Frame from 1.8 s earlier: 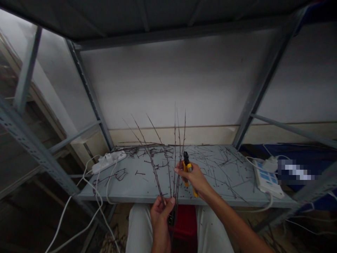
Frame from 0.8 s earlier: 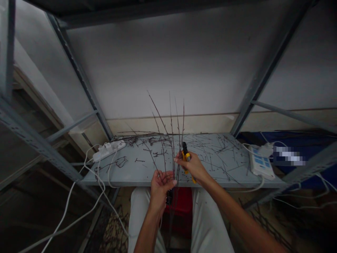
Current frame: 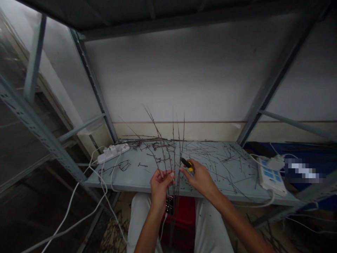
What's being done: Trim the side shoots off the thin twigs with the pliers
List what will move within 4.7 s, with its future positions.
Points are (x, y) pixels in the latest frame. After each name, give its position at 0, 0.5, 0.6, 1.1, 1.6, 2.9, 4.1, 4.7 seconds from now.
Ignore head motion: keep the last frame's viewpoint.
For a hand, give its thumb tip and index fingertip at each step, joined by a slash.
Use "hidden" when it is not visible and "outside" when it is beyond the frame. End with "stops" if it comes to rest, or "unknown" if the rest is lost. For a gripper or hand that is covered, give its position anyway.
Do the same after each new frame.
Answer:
yellow-handled pliers: (190, 169) (188, 170) (187, 173) (187, 167) (181, 155) (186, 151) (185, 143) (188, 143)
bunch of thin twigs: (172, 167) (172, 167) (172, 167) (165, 163) (165, 163) (169, 157) stops
left hand: (173, 173)/(166, 177) (176, 176)/(165, 182) (175, 176)/(164, 182) (170, 175)/(159, 182) (172, 176)/(161, 183) (173, 162)/(165, 170) stops
right hand: (183, 168)/(184, 166) (188, 173)/(185, 170) (188, 174)/(185, 172) (175, 167)/(178, 169) (171, 157)/(171, 157) (186, 153)/(185, 151) (174, 145)/(176, 145) (178, 144)/(179, 145)

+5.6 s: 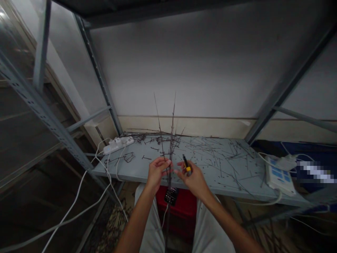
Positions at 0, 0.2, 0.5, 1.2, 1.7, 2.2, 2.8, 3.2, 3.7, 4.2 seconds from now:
yellow-handled pliers: (188, 169) (181, 181) (183, 179) (184, 166) (186, 159) (187, 154) (189, 150) (187, 151) (191, 151) (186, 149)
bunch of thin twigs: (169, 158) (171, 162) (171, 162) (173, 157) stops
left hand: (170, 162)/(169, 161) (170, 161)/(169, 161) (170, 162)/(167, 162) (175, 168)/(171, 167) (178, 169)/(172, 169) (179, 170)/(174, 170) (177, 168)/(174, 166) (176, 159)/(176, 159) (175, 155)/(177, 157) (175, 156)/(177, 158)
right hand: (179, 164)/(183, 162) (170, 183)/(174, 180) (172, 177)/(176, 178) (176, 163)/(177, 162) (176, 159)/(178, 157) (177, 154)/(179, 153) (179, 148)/(180, 148) (179, 150)/(179, 151) (182, 152)/(184, 146) (184, 149)/(180, 147)

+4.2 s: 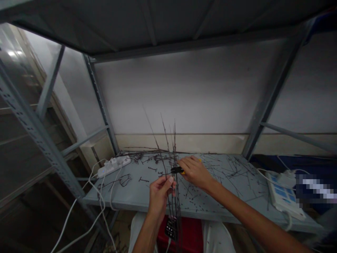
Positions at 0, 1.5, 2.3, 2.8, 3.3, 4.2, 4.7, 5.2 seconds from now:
yellow-handled pliers: (184, 169) (183, 155) (186, 158) (184, 147) (190, 139) (196, 141) (194, 141) (190, 140)
bunch of thin twigs: (172, 177) (171, 166) (167, 170) (167, 163) (168, 159) (171, 157) (168, 160) (167, 162)
left hand: (173, 178)/(174, 180) (174, 164)/(171, 166) (173, 163)/(166, 169) (175, 163)/(168, 168) (176, 158)/(169, 165) (179, 149)/(181, 149) (178, 150)/(176, 151) (176, 155)/(177, 154)
right hand: (182, 169)/(178, 167) (173, 155)/(173, 156) (186, 159)/(184, 159) (173, 148)/(176, 148) (178, 138)/(181, 139) (194, 144)/(194, 141) (184, 143)/(188, 145) (181, 141)/(181, 142)

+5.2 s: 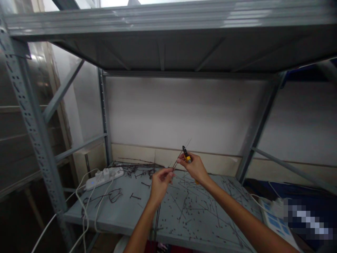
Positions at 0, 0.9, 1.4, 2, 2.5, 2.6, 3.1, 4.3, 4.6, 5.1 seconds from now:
yellow-handled pliers: (188, 158) (183, 172) (187, 177) (188, 176) (188, 176) (189, 179) (192, 176) (198, 167) (198, 165) (193, 171)
bunch of thin twigs: (164, 179) (160, 183) (158, 183) (159, 184) (160, 184) (161, 184) (162, 183) (165, 184) (164, 184) (158, 188)
left hand: (174, 172)/(174, 171) (168, 175)/(170, 175) (167, 177)/(169, 177) (168, 176)/(170, 178) (170, 179)/(172, 180) (170, 179)/(172, 180) (169, 177)/(170, 178) (170, 179)/(174, 175) (170, 179)/(174, 175) (169, 180)/(169, 177)
right hand: (179, 158)/(179, 159) (181, 176)/(182, 172) (179, 179)/(186, 184) (180, 179)/(186, 185) (181, 179)/(187, 185) (181, 180)/(188, 186) (183, 175)/(187, 183) (191, 168)/(192, 171) (191, 166)/(198, 175) (185, 170)/(188, 180)

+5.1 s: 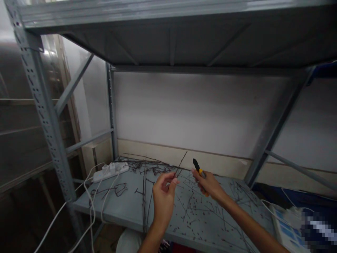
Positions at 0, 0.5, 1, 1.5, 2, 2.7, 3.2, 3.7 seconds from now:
yellow-handled pliers: (200, 171) (170, 171) (176, 173) (182, 175) (186, 172) (187, 170) (190, 164) (193, 152)
bunch of thin twigs: (164, 186) (162, 182) (162, 180) (168, 181) (167, 182) (167, 182) (168, 181) (170, 179)
left hand: (176, 179)/(176, 176) (165, 179)/(163, 173) (168, 167)/(166, 166) (172, 169)/(171, 170) (173, 170)/(172, 171) (175, 172)/(174, 173) (174, 173)/(173, 174) (177, 175)/(176, 176)
right hand: (191, 169)/(195, 180) (161, 171)/(164, 174) (166, 172)/(169, 176) (180, 176)/(180, 170) (186, 174)/(187, 171) (185, 172)/(188, 171) (184, 166)/(189, 168) (187, 155)/(192, 154)

